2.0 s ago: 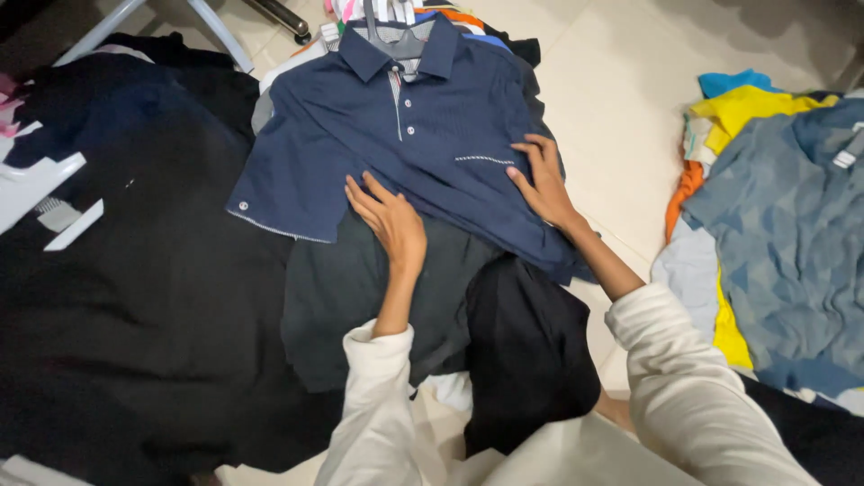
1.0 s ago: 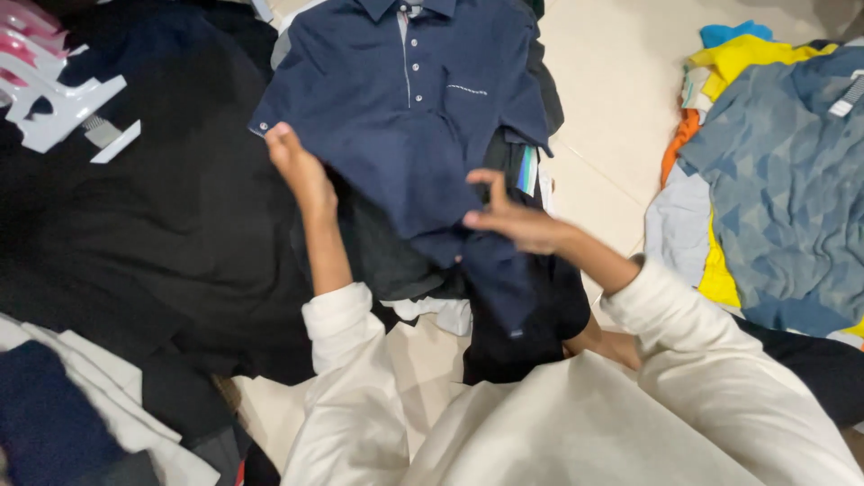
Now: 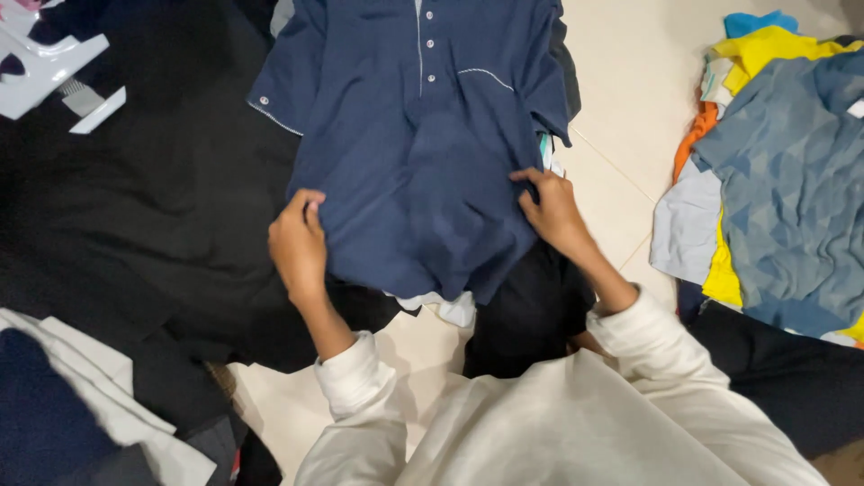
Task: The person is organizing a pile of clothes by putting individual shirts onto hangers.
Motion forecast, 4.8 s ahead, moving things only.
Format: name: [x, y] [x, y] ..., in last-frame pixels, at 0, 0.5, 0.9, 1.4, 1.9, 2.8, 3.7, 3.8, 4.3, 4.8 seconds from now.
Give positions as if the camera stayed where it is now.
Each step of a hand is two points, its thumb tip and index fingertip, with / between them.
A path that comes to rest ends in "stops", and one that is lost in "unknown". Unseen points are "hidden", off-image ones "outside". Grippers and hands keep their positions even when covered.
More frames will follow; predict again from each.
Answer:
navy blue polo shirt: [419, 132] [424, 131] [438, 125] [441, 125] [474, 125] [555, 136] stops
gray-blue triangle-patterned polo shirt: [807, 192] [807, 192] [807, 192] [807, 192] [807, 192] [823, 180] [825, 194] [825, 200] [804, 212] [818, 218]
left hand: [311, 205]/[323, 201] [439, 167]/[417, 132] [514, 142]/[493, 98] [510, 151]/[499, 111] [562, 170]/[562, 137] [760, 294]/[757, 276] [724, 239]/[709, 230] [721, 231]/[711, 222] [800, 274]/[755, 250] [790, 283]/[801, 273]
right hand: [528, 193]/[512, 181] [528, 123]/[540, 84] [580, 99]/[609, 66] [523, 127]/[546, 94] [557, 176]/[557, 153] [749, 299]/[766, 272] [771, 293]/[802, 276] [757, 295]/[825, 272] [838, 295]/[842, 295] [830, 348]/[835, 331]

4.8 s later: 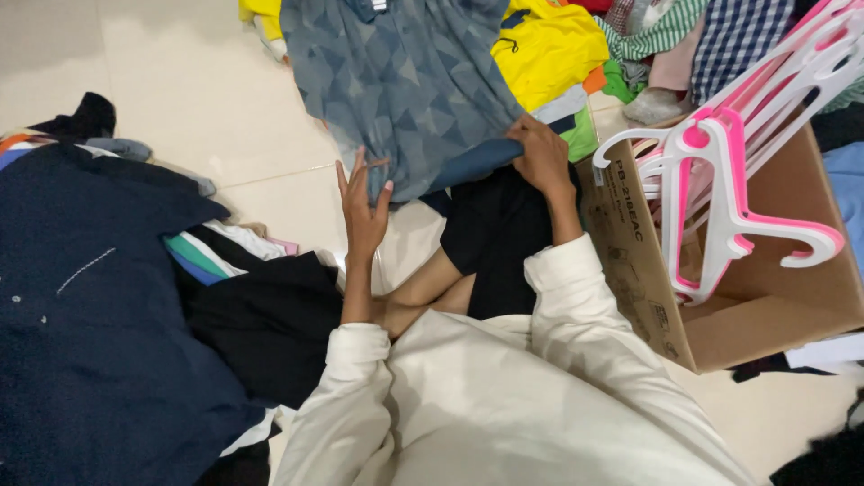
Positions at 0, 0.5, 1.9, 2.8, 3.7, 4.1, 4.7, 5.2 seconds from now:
gray-blue triangle-patterned polo shirt: [402, 78] [425, 170] [429, 194] [424, 196] [424, 192] [423, 190] [431, 190] [430, 188]
left hand: [391, 180]/[389, 164] [420, 247]/[413, 245] [427, 148]/[419, 147] [412, 152]/[406, 149] [428, 173]/[425, 173] [427, 162]/[430, 162] [394, 118]/[388, 106] [360, 128]/[354, 104]
right hand: [516, 157]/[505, 142] [498, 267]/[514, 243] [431, 144]/[428, 142] [433, 152]/[429, 150] [433, 162]/[431, 164] [434, 143]/[432, 142] [441, 92]/[442, 67] [473, 88]/[477, 73]

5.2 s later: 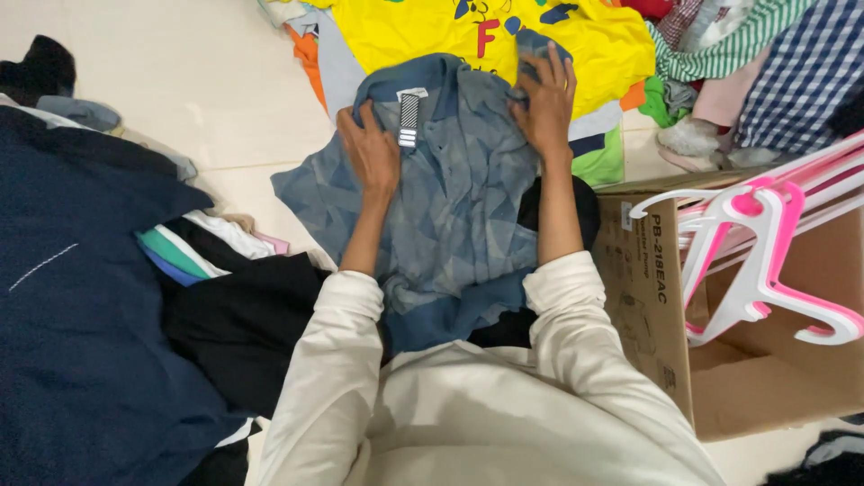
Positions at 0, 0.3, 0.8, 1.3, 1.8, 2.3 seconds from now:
left hand: [373, 130]/[369, 103] [354, 145]/[350, 97] [396, 134]/[387, 101] [376, 141]/[381, 111] [384, 132]/[380, 101] [342, 99]/[329, 83]
right hand: [507, 98]/[515, 82] [624, 61]/[626, 51] [435, 148]/[439, 131] [490, 130]/[475, 136] [507, 104]/[520, 96] [491, 98]/[498, 72]

